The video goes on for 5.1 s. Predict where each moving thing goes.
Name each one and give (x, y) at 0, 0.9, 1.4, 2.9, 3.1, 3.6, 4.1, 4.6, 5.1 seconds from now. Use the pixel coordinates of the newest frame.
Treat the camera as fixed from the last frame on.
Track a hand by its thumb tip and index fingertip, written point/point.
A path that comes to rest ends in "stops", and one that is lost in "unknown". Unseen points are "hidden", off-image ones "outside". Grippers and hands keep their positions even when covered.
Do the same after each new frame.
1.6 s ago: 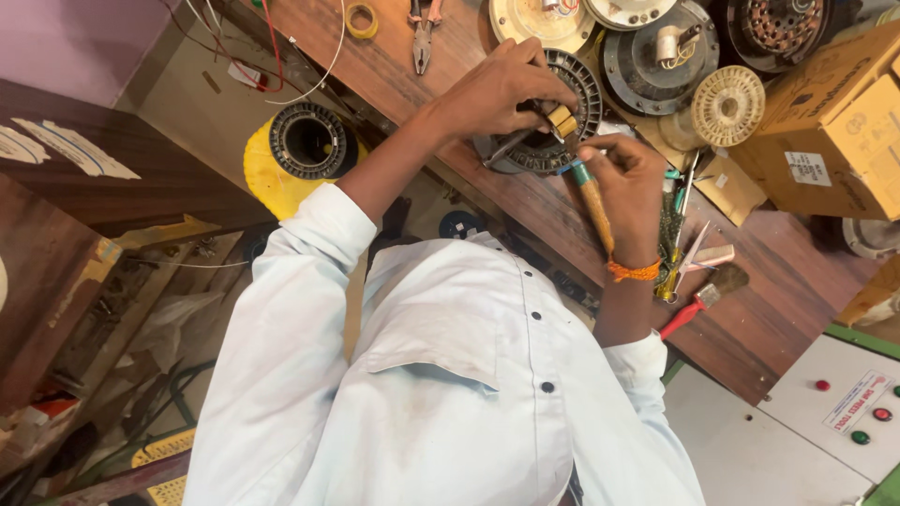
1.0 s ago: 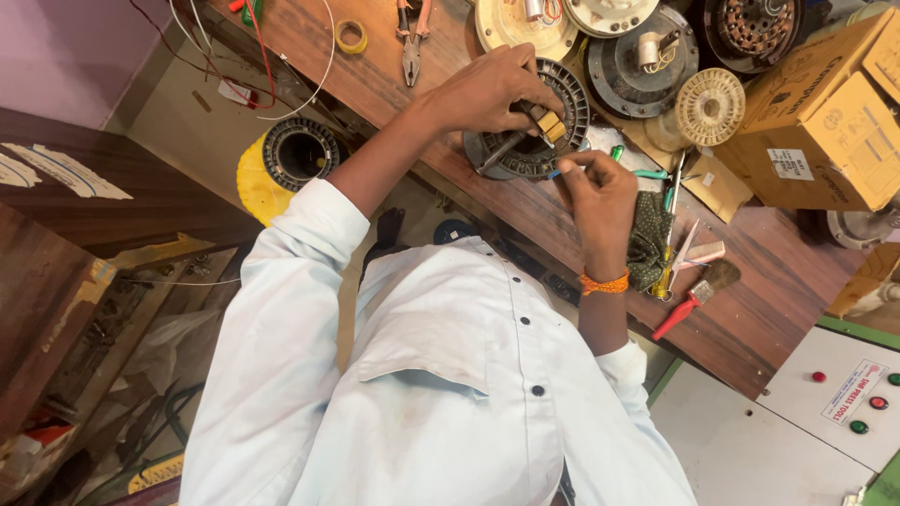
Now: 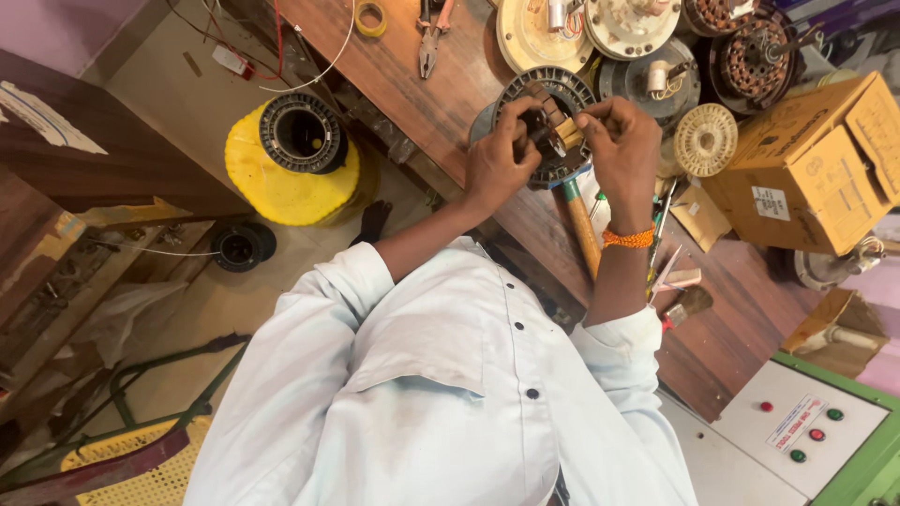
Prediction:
left hand: (530, 148)/(531, 104) (548, 134)/(586, 109) (542, 146)/(574, 125) (536, 132)/(527, 110) (541, 140)/(575, 106) (530, 147)/(571, 124) (528, 157)/(535, 121) (544, 164)/(534, 102) (535, 140)/(534, 132)
right hand: (580, 119)/(584, 120) (584, 154)/(585, 151) (561, 173)/(559, 165) (589, 139)/(590, 136) (595, 166)/(597, 163) (525, 173)/(526, 168) (559, 172)/(557, 167) (561, 151)/(562, 150) (565, 118)/(567, 121)

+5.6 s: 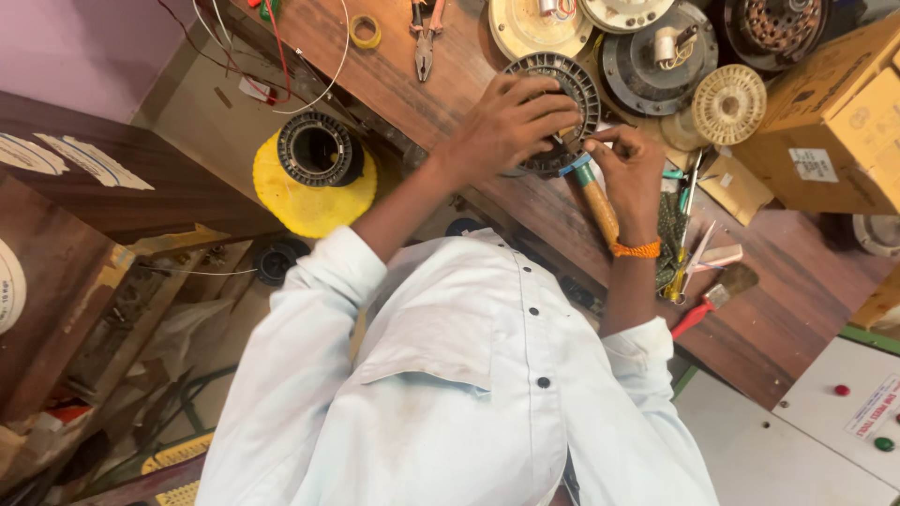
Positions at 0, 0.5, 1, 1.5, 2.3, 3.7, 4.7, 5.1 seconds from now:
fan stator with shaft and tan-wrapped poles: (558, 122) (555, 120) (550, 112) stops
left hand: (550, 145)/(575, 114) (546, 130)/(576, 111) (531, 170)/(537, 159) (530, 136)/(524, 130) (528, 131)/(520, 122) (535, 131)/(531, 121) (556, 161)/(570, 136) (542, 141)/(545, 128)
right hand: (586, 143)/(589, 142) (563, 152)/(561, 148) (548, 178)/(549, 170) (571, 91)/(584, 92) (581, 98)/(582, 99) (580, 117)/(576, 112) (578, 173)/(579, 166) (544, 158)/(547, 154)

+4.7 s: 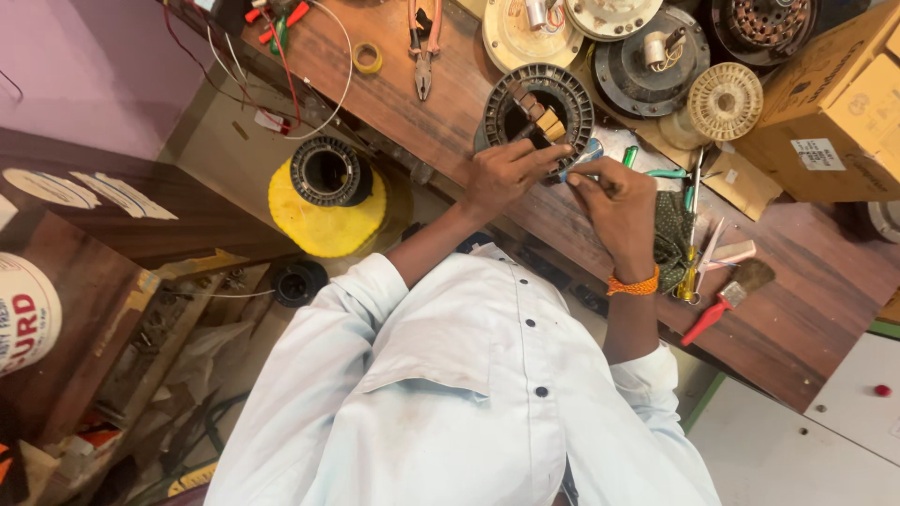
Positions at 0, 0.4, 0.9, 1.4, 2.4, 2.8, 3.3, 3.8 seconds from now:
left hand: (554, 168)/(564, 143) (538, 150)/(540, 137) (527, 144)/(526, 137) (533, 130)/(533, 125) (522, 143)/(550, 126) (509, 176)/(527, 159) (523, 149)/(522, 136) (516, 148)/(498, 123)
right hand: (576, 178)/(577, 172) (541, 166)/(544, 162) (548, 157)/(545, 157) (578, 115)/(578, 116) (538, 172)/(532, 162) (515, 202)/(510, 198) (565, 111)/(563, 107) (561, 110)/(563, 109)

